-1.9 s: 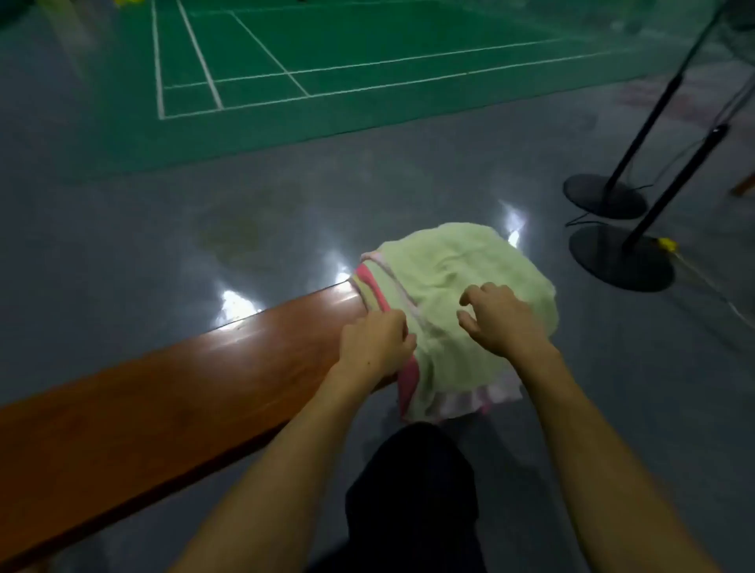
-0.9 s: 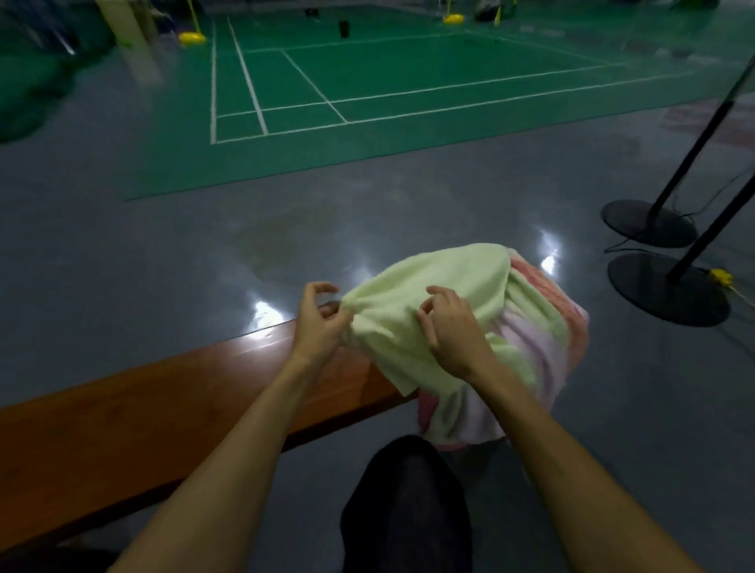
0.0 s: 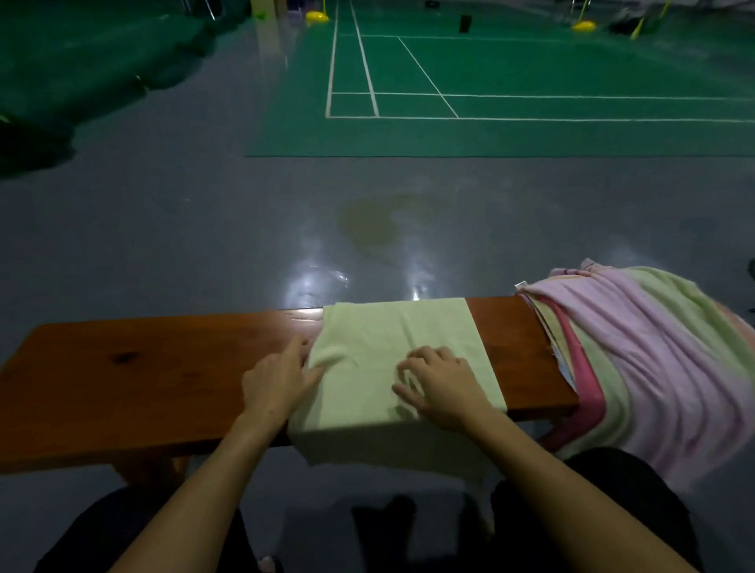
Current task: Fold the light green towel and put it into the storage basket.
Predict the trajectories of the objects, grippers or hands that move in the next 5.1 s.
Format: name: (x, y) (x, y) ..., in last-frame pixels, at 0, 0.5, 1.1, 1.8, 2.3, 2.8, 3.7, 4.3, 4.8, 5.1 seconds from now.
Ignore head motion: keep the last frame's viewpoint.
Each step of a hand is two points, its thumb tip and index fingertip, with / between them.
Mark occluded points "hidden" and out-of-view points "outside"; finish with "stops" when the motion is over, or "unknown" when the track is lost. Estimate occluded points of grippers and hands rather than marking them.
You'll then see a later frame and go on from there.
light green towel: (392, 372) (396, 366) (389, 368) (381, 362) (389, 296) (397, 343) (367, 375) (368, 372) (362, 371) (362, 369)
left hand: (323, 365)/(304, 344) (328, 356)/(312, 340) (306, 337)/(305, 321) (248, 257)/(256, 236) (235, 166)/(219, 140) (231, 224)/(229, 231) (285, 291)/(281, 303) (317, 339)/(303, 310) (342, 383)/(329, 346) (343, 382)/(330, 346)
right hand: (396, 384)/(401, 361) (462, 351)/(472, 353) (467, 335)/(461, 324) (503, 267)/(503, 245) (520, 194)/(542, 171) (550, 273)/(572, 274) (444, 300)/(447, 302) (433, 317)/(427, 299) (467, 418)/(449, 382) (446, 399)/(467, 396)

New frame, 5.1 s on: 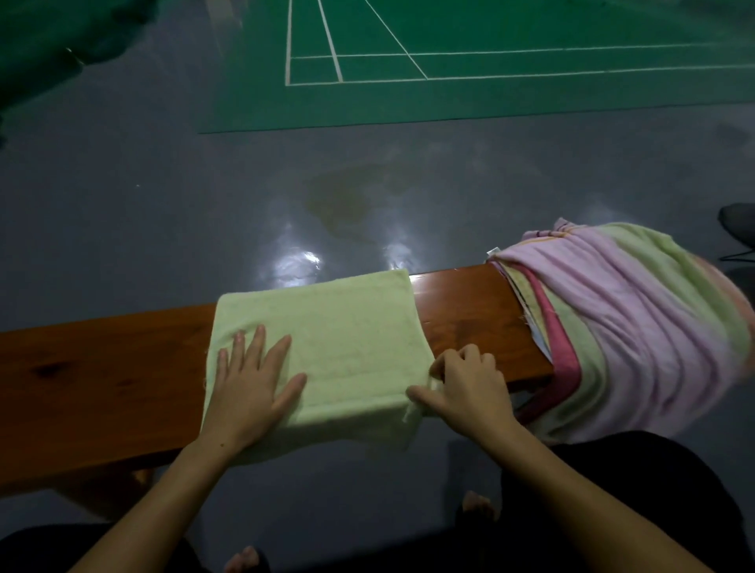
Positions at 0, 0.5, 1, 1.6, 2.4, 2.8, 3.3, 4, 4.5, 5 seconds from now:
light green towel: (321, 358) (322, 360) (315, 359) (300, 350) (299, 369) (294, 370) (289, 362) (289, 368) (307, 323) (308, 395)
left hand: (298, 375)/(285, 336) (294, 373)/(281, 334) (288, 370)/(274, 326) (375, 339)/(374, 317) (332, 327)/(337, 324) (313, 306)/(315, 303) (301, 300)/(303, 298) (278, 312)/(262, 310) (241, 219)/(228, 219) (174, 214)/(182, 209)
right hand: (412, 383)/(435, 377) (422, 379)/(437, 372) (359, 369)/(371, 326) (389, 339)/(399, 331) (374, 373)/(372, 342) (373, 341)/(373, 333) (344, 320)/(345, 311) (371, 313)/(368, 305) (356, 210)/(371, 216) (416, 237)/(413, 229)

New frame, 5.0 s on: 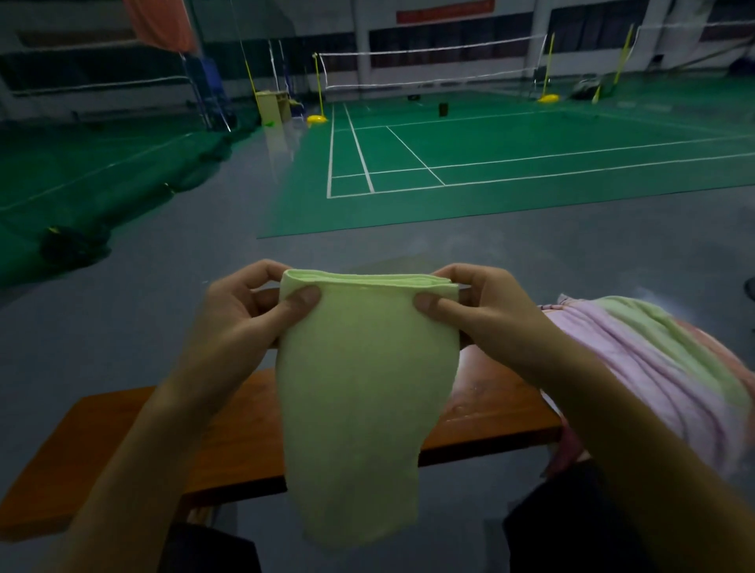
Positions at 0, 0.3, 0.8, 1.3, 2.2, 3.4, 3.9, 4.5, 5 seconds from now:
light green towel: (363, 396) (383, 434) (375, 424) (367, 408) (374, 397) stops
left hand: (310, 291)/(309, 289) (328, 331)/(323, 336) (333, 338)/(329, 342) (350, 396)/(353, 387) (352, 445)/(348, 417) (353, 430)/(357, 396) (355, 374)/(354, 376) (348, 366)/(352, 363) (340, 370)/(332, 363)
right hand: (422, 300)/(422, 296) (411, 332)/(415, 332) (389, 333)/(390, 333) (384, 395)/(379, 377) (402, 434)/(399, 411) (403, 401)/(402, 403) (404, 411)/(399, 384) (407, 371)/(404, 363) (409, 364)/(415, 355)

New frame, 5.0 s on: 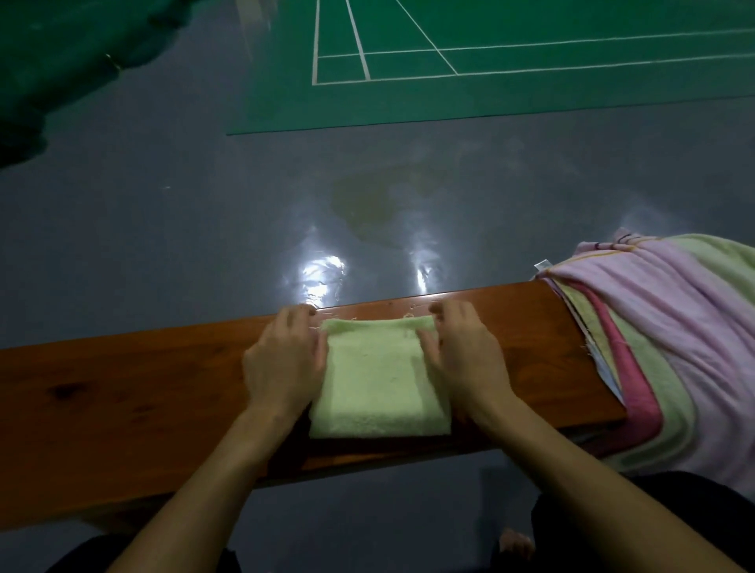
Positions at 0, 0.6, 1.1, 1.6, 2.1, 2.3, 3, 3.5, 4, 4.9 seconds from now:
light green towel: (379, 377) (377, 373) (370, 368) (366, 361) (366, 390) (363, 387) (367, 392) (349, 406) (100, 491) outside
left hand: (324, 334)/(313, 324) (348, 382)/(331, 338) (324, 434)/(336, 386) (319, 380)/(316, 372) (321, 371)/(300, 366) (339, 378)/(327, 339) (326, 369)/(306, 368) (329, 378)/(313, 367) (59, 423)/(30, 409) outside
right hand: (422, 330)/(431, 316) (408, 375)/(418, 333) (416, 417)/(402, 375) (407, 372)/(416, 363) (407, 369)/(414, 348) (390, 377)/(397, 332) (399, 380)/(410, 371) (351, 418)/(360, 382) (213, 457)/(193, 406) outside

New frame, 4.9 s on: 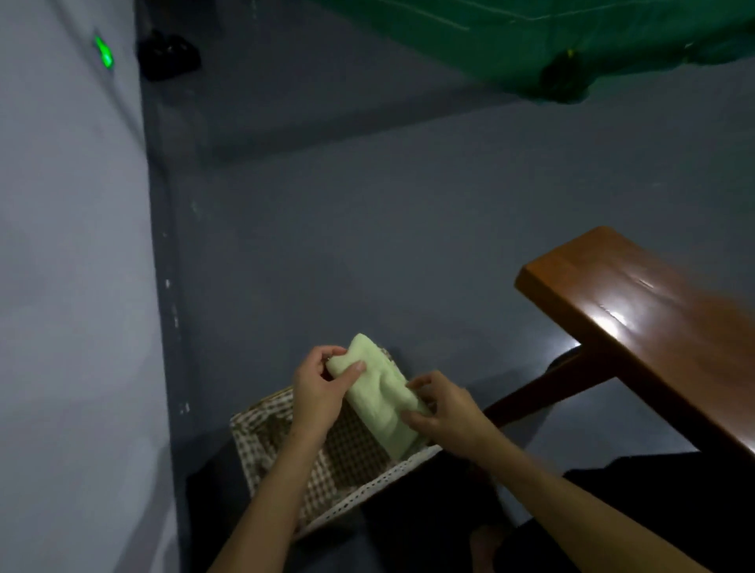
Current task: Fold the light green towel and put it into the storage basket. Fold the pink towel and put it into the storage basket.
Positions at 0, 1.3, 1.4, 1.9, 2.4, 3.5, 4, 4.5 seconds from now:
light green towel: (380, 395) (376, 428) (376, 427) (386, 420) hidden hidden hidden hidden
left hand: (362, 363)/(345, 355) (346, 406)/(347, 407) (359, 417)/(347, 408) (397, 374)/(388, 369) outside unknown
right hand: (403, 417)/(409, 389) (397, 443)/(396, 433) (396, 444)/(395, 432) (416, 408)/(406, 398) outside unknown

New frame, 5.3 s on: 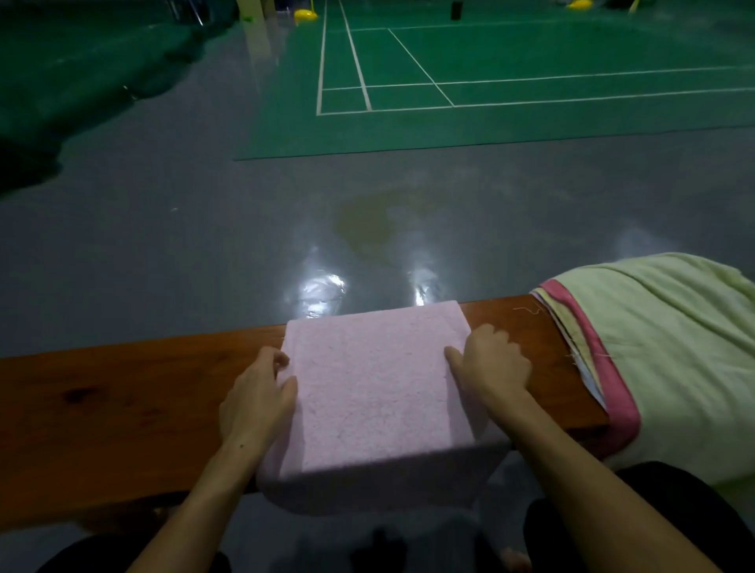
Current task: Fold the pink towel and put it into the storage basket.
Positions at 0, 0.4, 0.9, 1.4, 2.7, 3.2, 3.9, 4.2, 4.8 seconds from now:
pink towel: (377, 402) (371, 403) (374, 407) (377, 406) (348, 329) (372, 397) (361, 402) (361, 402) (358, 394)
left hand: (291, 370)/(286, 358) (254, 358)/(257, 353) (287, 392)/(291, 374) (263, 376)/(264, 349) (130, 165)/(109, 147) (79, 226)/(102, 249) (241, 312)/(240, 326) (255, 306)/(259, 313) (331, 406)/(315, 360)
right hand: (449, 344)/(477, 345) (448, 342)/(446, 340) (472, 361)/(463, 351) (479, 334)/(476, 317) (543, 178)/(564, 173) (604, 246)/(604, 256) (448, 302)/(453, 300) (444, 292)/(446, 292) (382, 411)/(385, 367)

